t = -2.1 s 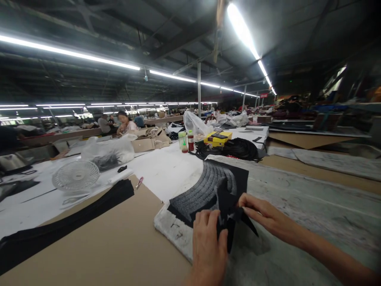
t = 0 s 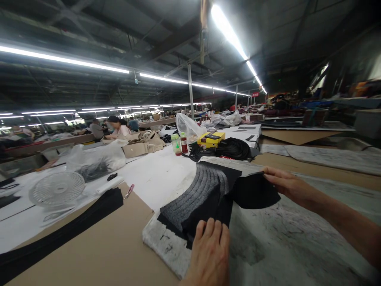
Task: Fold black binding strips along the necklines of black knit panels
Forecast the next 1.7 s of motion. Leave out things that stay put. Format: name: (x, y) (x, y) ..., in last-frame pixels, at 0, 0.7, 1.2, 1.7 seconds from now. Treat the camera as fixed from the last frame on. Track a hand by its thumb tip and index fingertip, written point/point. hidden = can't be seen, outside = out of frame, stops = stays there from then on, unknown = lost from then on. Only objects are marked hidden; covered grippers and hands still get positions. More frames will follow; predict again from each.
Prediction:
black knit panel with grey neckline: (244, 191) hidden hidden (241, 84)
left hand: (222, 250)/(225, 226) (226, 244)/(226, 233) (225, 243)/(227, 235) (191, 220)/(195, 210)

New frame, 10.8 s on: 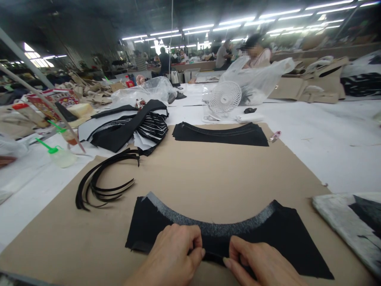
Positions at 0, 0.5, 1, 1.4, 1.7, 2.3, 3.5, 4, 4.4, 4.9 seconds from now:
black binding strip: (214, 258) (215, 242) (214, 233) (213, 235) (214, 267) (227, 258) (216, 230) (216, 231) (221, 243) (222, 248)
left hand: (200, 250)/(199, 257) (203, 237)/(202, 243) (202, 227)/(203, 235) (200, 222)/(200, 238) (193, 260)/(192, 266) (210, 253)/(201, 257) (201, 222)/(197, 228) (201, 224)/(197, 229) (202, 231)/(201, 241) (201, 239)/(198, 250)
right hand: (232, 256)/(236, 271) (230, 242)/(232, 251) (228, 231)/(228, 240) (232, 232)/(230, 242) (238, 263)/(239, 278) (248, 252)/(252, 269) (234, 227)/(237, 239) (234, 228)/(237, 239) (246, 243)/(239, 254) (252, 266)/(240, 254)

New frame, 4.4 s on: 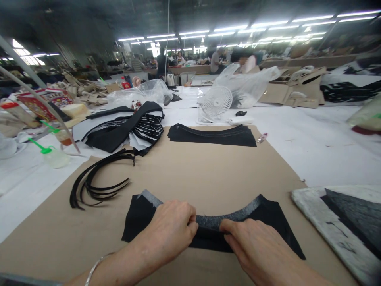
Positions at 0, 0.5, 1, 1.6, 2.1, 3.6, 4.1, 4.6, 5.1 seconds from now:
black binding strip: (210, 232) (210, 236) (205, 242) (169, 160) (190, 171) (212, 230) (211, 233) (206, 224) (206, 223)
black binding strip: hidden hidden hidden (112, 176) (91, 164) (106, 169) stops
left hand: (192, 222)/(192, 231) (192, 229)/(189, 239) (187, 245)/(181, 244) (86, 178)/(82, 183) (67, 173)/(74, 170) (198, 225)/(199, 229) (197, 231)/(197, 237) (192, 221)/(193, 224) (193, 220)/(194, 224)
right hand: (232, 231)/(226, 241) (235, 249)/(225, 239) (228, 236)/(235, 252) (201, 170)/(206, 181) (210, 170)/(213, 181) (236, 235)/(231, 240) (227, 233)/(231, 240) (221, 222)/(223, 232) (222, 221)/(223, 230)

